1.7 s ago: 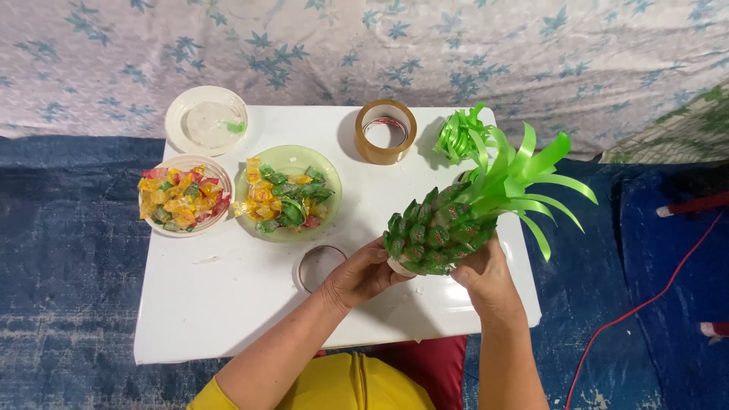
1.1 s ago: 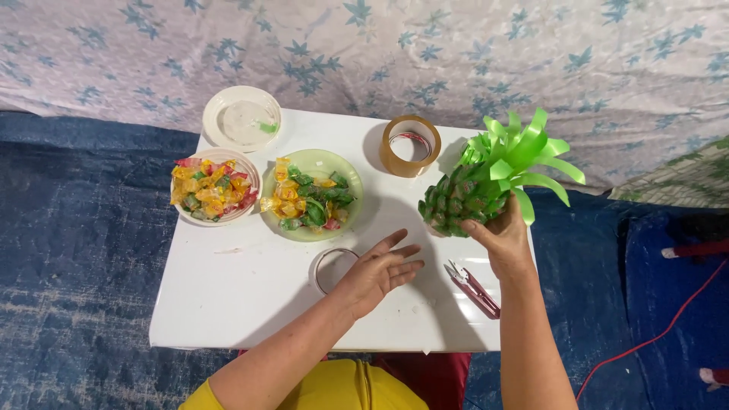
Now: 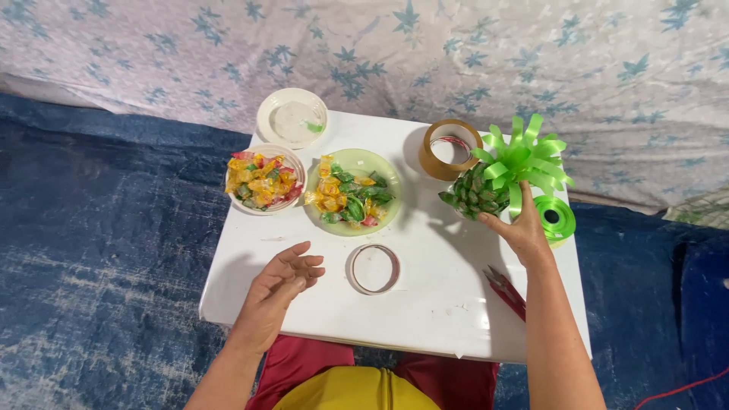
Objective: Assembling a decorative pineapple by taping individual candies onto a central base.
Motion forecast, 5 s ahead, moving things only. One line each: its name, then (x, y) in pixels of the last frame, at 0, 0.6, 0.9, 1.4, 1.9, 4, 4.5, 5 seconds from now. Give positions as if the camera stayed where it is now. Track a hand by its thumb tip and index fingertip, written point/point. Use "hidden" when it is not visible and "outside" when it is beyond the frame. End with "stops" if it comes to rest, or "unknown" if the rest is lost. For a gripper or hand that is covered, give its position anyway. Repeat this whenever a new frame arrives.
left hand: (303, 281)/(309, 248) (236, 265)/(238, 242) (236, 259)/(223, 227) (229, 263)/(220, 244) (229, 264)/(219, 244) (297, 197)/(300, 180) (354, 227)/(360, 208) (339, 219)/(350, 203)
right hand: (480, 219)/(519, 182) (522, 304)/(538, 284) (535, 296)/(545, 283) (572, 293)/(587, 300) (566, 296)/(581, 302) unknown

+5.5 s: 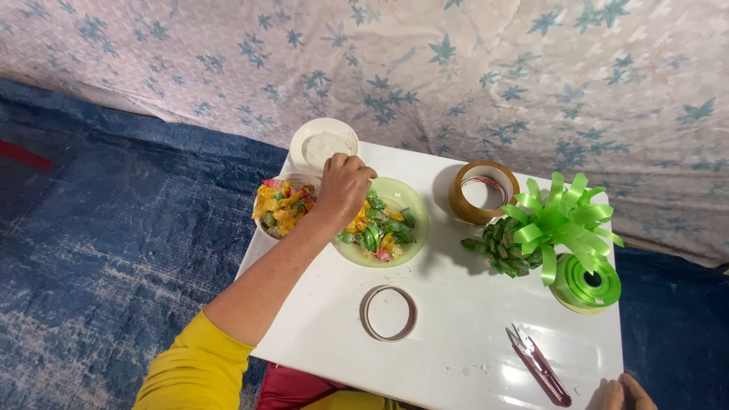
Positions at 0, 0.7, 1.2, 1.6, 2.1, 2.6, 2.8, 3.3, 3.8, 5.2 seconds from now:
green wrapped candy: hidden hidden (388, 218) (399, 253) (371, 237) (395, 271) (411, 283) (424, 295) (426, 298) (431, 310)
left hand: (366, 183)/(374, 177) (365, 191)/(370, 191) (383, 225)/(390, 215) (397, 265)/(406, 241) (369, 244)/(369, 230) (386, 277)/(397, 258) (398, 293)/(406, 264) (411, 305)/(418, 277) (411, 306)/(419, 288) (418, 326)/(417, 324)
right hand: (615, 387)/(625, 381) (616, 390)/(626, 384) (632, 399)/(643, 395) (423, 260)/(426, 234) (405, 219)/(409, 206) (404, 283)/(400, 267) (420, 301)/(423, 279) (439, 310)/(437, 293) (443, 308)/(441, 298) (448, 310)/(445, 315)

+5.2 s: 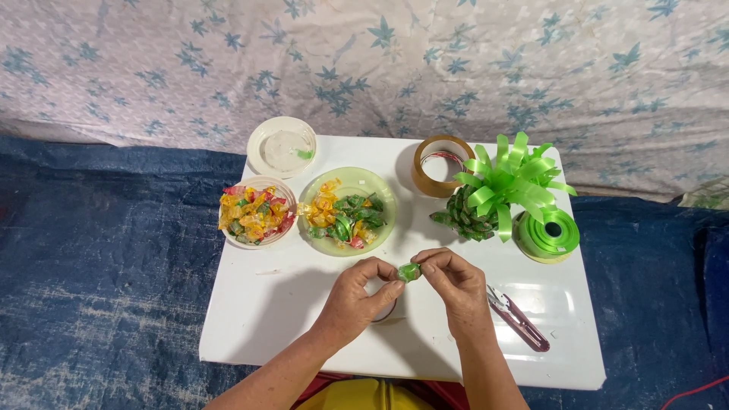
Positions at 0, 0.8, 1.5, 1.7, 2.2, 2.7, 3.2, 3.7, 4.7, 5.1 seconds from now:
green wrapped candy: (409, 272) (413, 270) (401, 264) (379, 223) (372, 195) hidden hidden hidden hidden hidden
green wrapped candy: hidden hidden hidden hidden hidden (374, 198) (405, 263) (428, 281) (417, 281) (414, 280)
left hand: (398, 288)/(398, 287) (396, 282)/(396, 276) (374, 279)/(375, 265) (353, 294)/(357, 281) (353, 298)/(358, 292) (348, 295)/(355, 285) (387, 271)/(396, 252) (415, 277)/(421, 255) (404, 282)/(411, 261) (408, 288)/(418, 272)
right hand: (425, 270)/(423, 274) (427, 272)/(428, 268) (412, 267)/(413, 266) (390, 225)/(394, 226) (384, 192)/(376, 181) (388, 198)/(386, 192) (415, 271)/(418, 257) (435, 294)/(439, 291) (432, 298)/(432, 297) (414, 300)/(424, 290)

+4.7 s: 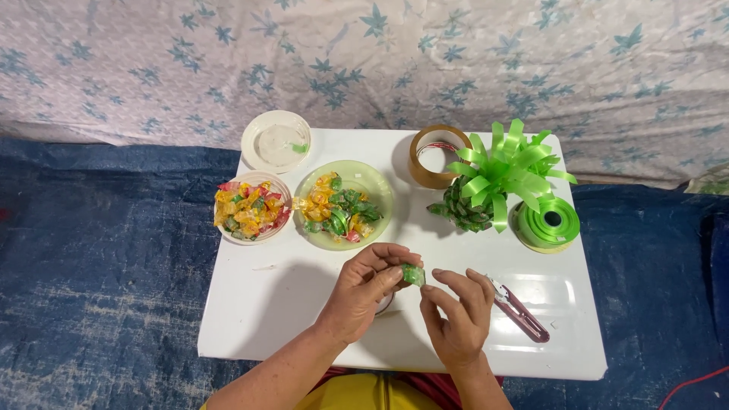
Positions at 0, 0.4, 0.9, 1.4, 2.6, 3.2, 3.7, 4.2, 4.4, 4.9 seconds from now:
dark red thread snips: (518, 311) (518, 311) (518, 311) (518, 311) (518, 311) (505, 313) (440, 331) (437, 316) (435, 317) (431, 318)
thin white tape roll: (374, 293) (374, 293) (374, 293) (374, 293) (368, 286) (369, 297) (375, 302) (379, 305) (380, 308) (380, 312)
left hand: (398, 276)/(405, 254) (401, 281)/(412, 265) (409, 286)/(419, 273) (395, 278)/(404, 261) (378, 314)/(386, 300) (380, 303)/(391, 283) (388, 307)/(402, 284) (393, 311)/(411, 286) (394, 312)/(412, 291) (397, 313)/(415, 295)
right hand: (428, 291)/(427, 290) (409, 294)/(419, 284) (420, 295)/(423, 292) (423, 287)/(431, 264) (446, 282)/(451, 270) (496, 324)/(507, 298) (441, 323)/(426, 306) (437, 327)/(432, 305) (434, 329)/(430, 306) (432, 326)/(425, 306)

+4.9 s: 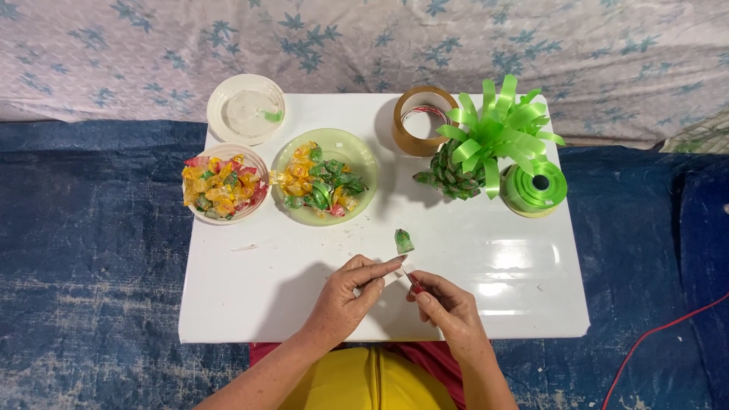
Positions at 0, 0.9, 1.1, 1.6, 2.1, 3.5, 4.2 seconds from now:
candy pineapple with green ribbon leaves: (474, 153) (474, 153) (474, 153) (474, 153) (474, 153) (478, 144) (489, 145)
dark red thread snips: (417, 288) (418, 286) (419, 285) (417, 283) (465, 276) (485, 271) (485, 271)
thin white tape roll: (364, 285) (366, 284) (366, 284) (366, 283) (289, 263) stops
left hand: (382, 285)/(400, 267) (386, 285)/(404, 266) (386, 285)/(405, 265) (385, 284)/(404, 267) (310, 285)/(320, 259) (417, 189)/(414, 162) (425, 176)/(419, 172)
right hand: (418, 296)/(411, 276) (421, 294)/(412, 274) (420, 294)/(414, 274) (418, 292)/(413, 274) (452, 278)/(466, 258) (451, 167)/(502, 143) (465, 167)/(490, 148)

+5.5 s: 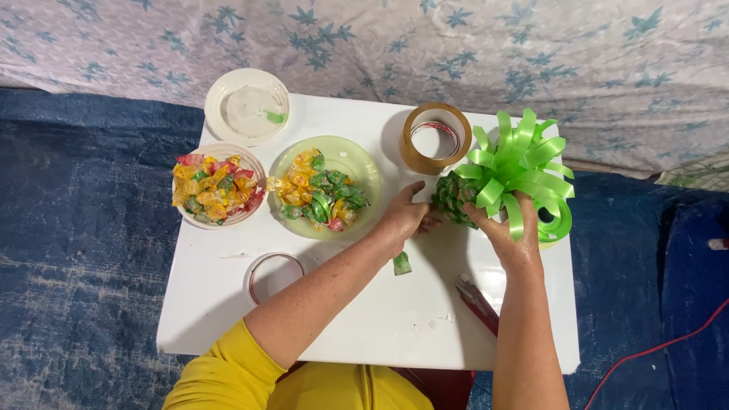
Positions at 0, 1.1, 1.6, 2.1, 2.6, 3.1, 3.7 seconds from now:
green wrapped candy: (401, 263) (401, 263) (401, 263) (401, 263) (400, 265) (399, 277) (403, 281)
left hand: (425, 211)/(421, 186) (427, 228)/(410, 194) (424, 224)/(411, 189) (425, 221)/(412, 182) (388, 267)/(406, 249) (389, 279)/(398, 265) (392, 282)/(402, 269)
right hand: (460, 207)/(493, 182) (463, 206)/(494, 182) (465, 212)/(490, 185) (461, 211)/(491, 181) (477, 227)/(515, 193) (468, 289)/(469, 275) (465, 284)/(464, 280)

